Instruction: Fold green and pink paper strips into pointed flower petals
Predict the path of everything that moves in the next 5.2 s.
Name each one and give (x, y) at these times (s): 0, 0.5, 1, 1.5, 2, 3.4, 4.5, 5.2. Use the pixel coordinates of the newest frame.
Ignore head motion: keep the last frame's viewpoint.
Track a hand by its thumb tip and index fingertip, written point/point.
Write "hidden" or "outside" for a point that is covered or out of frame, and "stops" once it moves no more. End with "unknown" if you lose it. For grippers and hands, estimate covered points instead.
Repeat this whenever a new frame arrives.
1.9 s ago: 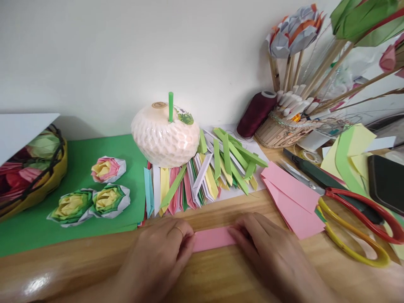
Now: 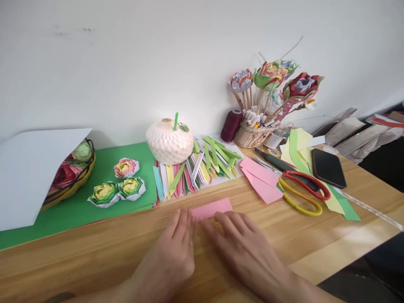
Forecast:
pink paper strip: (211, 210) (210, 210) (211, 211) (217, 214) (207, 211) (207, 214) (207, 213) (207, 226)
left hand: (195, 242)/(196, 221) (189, 241)/(193, 221) (186, 237)/(192, 225) (200, 235)/(210, 213) (202, 230)/(214, 223) (198, 233)/(197, 239) (192, 249)/(203, 234) (188, 233)/(197, 219)
right hand: (225, 233)/(208, 220) (243, 222)/(226, 214) (236, 214)/(228, 204) (235, 225)/(233, 233) (216, 241)/(203, 241) (212, 221)/(212, 231) (210, 221)/(209, 230) (218, 261)/(199, 251)

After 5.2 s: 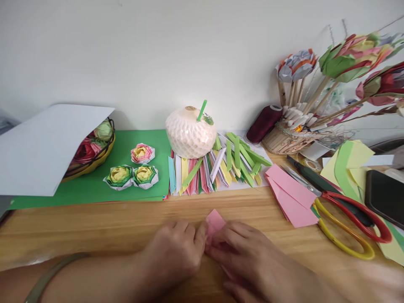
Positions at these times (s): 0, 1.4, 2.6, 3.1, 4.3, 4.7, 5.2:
pink paper strip: (218, 236) (225, 250) (224, 252) (224, 253) (224, 252) (224, 251) (221, 219)
left hand: (195, 237)/(206, 224) (201, 219)/(206, 217) (202, 218)/(206, 216) (201, 220)/(209, 214) (204, 221)/(210, 214) (204, 219)/(210, 213) (216, 239)/(209, 242)
right hand: (225, 281)/(205, 261) (222, 215)/(218, 214) (224, 225)/(214, 220) (222, 228)/(213, 224) (236, 229)/(217, 223) (245, 256)/(238, 268) (233, 238)/(226, 245)

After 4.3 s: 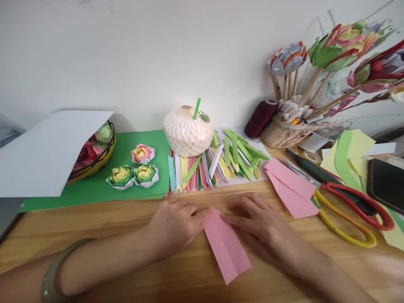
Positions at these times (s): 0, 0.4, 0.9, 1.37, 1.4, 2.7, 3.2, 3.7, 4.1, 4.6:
pink paper strip: (225, 245) (225, 243) (221, 213) (224, 220) (224, 221) (224, 219) (224, 217) (225, 218) (223, 226) (234, 239)
left hand: (204, 216)/(211, 209) (204, 214)/(210, 209) (216, 232)/(210, 236) (217, 234)/(213, 238) (217, 235)/(214, 239) (214, 246)/(215, 244) (215, 246)/(213, 248) (215, 245)/(211, 247) (211, 226)/(205, 230) (213, 231)/(220, 223)
right hand: (236, 223)/(218, 218) (245, 247)/(238, 259) (233, 230)/(226, 238) (231, 236)/(231, 245) (231, 237)/(231, 246) (229, 230)/(234, 242) (229, 229)/(233, 240) (233, 229)/(234, 241) (230, 243)/(218, 240) (234, 220)/(224, 220)

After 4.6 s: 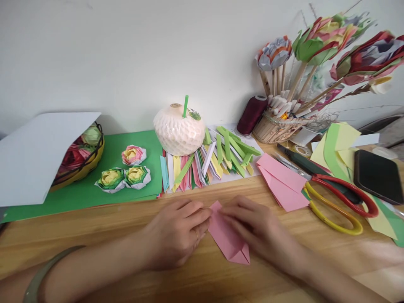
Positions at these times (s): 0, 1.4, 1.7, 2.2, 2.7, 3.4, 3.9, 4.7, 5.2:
pink paper strip: (227, 235) (227, 240) (227, 241) (229, 237) (221, 229) (212, 214) (215, 205) (215, 200) (216, 200)
left hand: (206, 229)/(214, 221) (204, 225)/(215, 219) (205, 227)/(214, 221) (193, 231)/(212, 226) (197, 224)/(211, 223) (197, 217)/(203, 209) (203, 212)/(202, 213) (202, 203)/(203, 211) (201, 200)/(202, 210)
right hand: (227, 217)/(217, 217) (227, 222)/(224, 225) (227, 221)/(220, 221) (239, 220)/(228, 224) (248, 214)/(242, 220) (237, 227)/(232, 229) (234, 211)/(230, 215) (233, 205)/(231, 213) (233, 200)/(231, 210)

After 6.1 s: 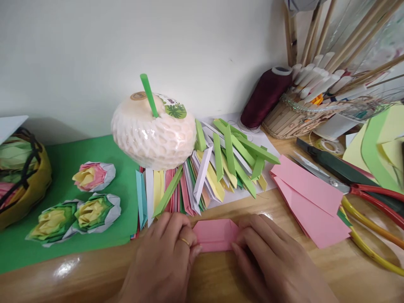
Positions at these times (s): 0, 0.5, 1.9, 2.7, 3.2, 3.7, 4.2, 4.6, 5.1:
pink paper strip: (215, 235) (216, 236) (216, 237) (215, 239) (214, 243) (214, 244) (208, 248) (218, 273) (203, 270)
left hand: (190, 237)/(193, 245) (191, 239)/(193, 248) (191, 242)/(196, 249) (207, 261)/(221, 249) (187, 296)/(203, 260) (183, 278)/(197, 258) (193, 260)/(200, 260) (189, 264)/(202, 252) (190, 269)/(206, 260)
right hand: (243, 239)/(238, 255) (242, 239)/(239, 258) (241, 235)/(246, 250) (247, 266)/(234, 260) (251, 264)/(229, 257) (255, 267)/(234, 263) (220, 264)/(213, 252) (227, 273)/(213, 263) (227, 266)/(217, 263)

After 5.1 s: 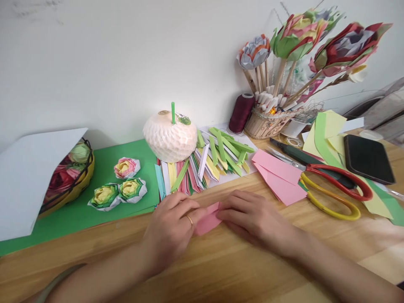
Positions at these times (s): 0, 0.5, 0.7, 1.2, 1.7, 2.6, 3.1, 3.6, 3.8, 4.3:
pink paper strip: (208, 219) (212, 210) (213, 210) (212, 209) (212, 206) (212, 207) (212, 207) (215, 206) (215, 208) (214, 211)
left hand: (200, 214)/(210, 213) (198, 209)/(203, 212) (199, 211)/(202, 213) (197, 214)/(201, 215) (200, 210)/(203, 214) (197, 207)/(198, 215) (197, 208)/(196, 216) (193, 211)/(214, 207) (203, 220)/(216, 211) (206, 217)/(211, 221)
right hand: (224, 216)/(218, 218) (227, 211)/(220, 210) (229, 211)/(222, 212) (230, 208)/(229, 215) (229, 206)/(229, 213) (227, 203)/(231, 213) (229, 203)/(230, 210) (229, 209)/(215, 206) (230, 214)/(218, 211) (226, 217)/(222, 218)

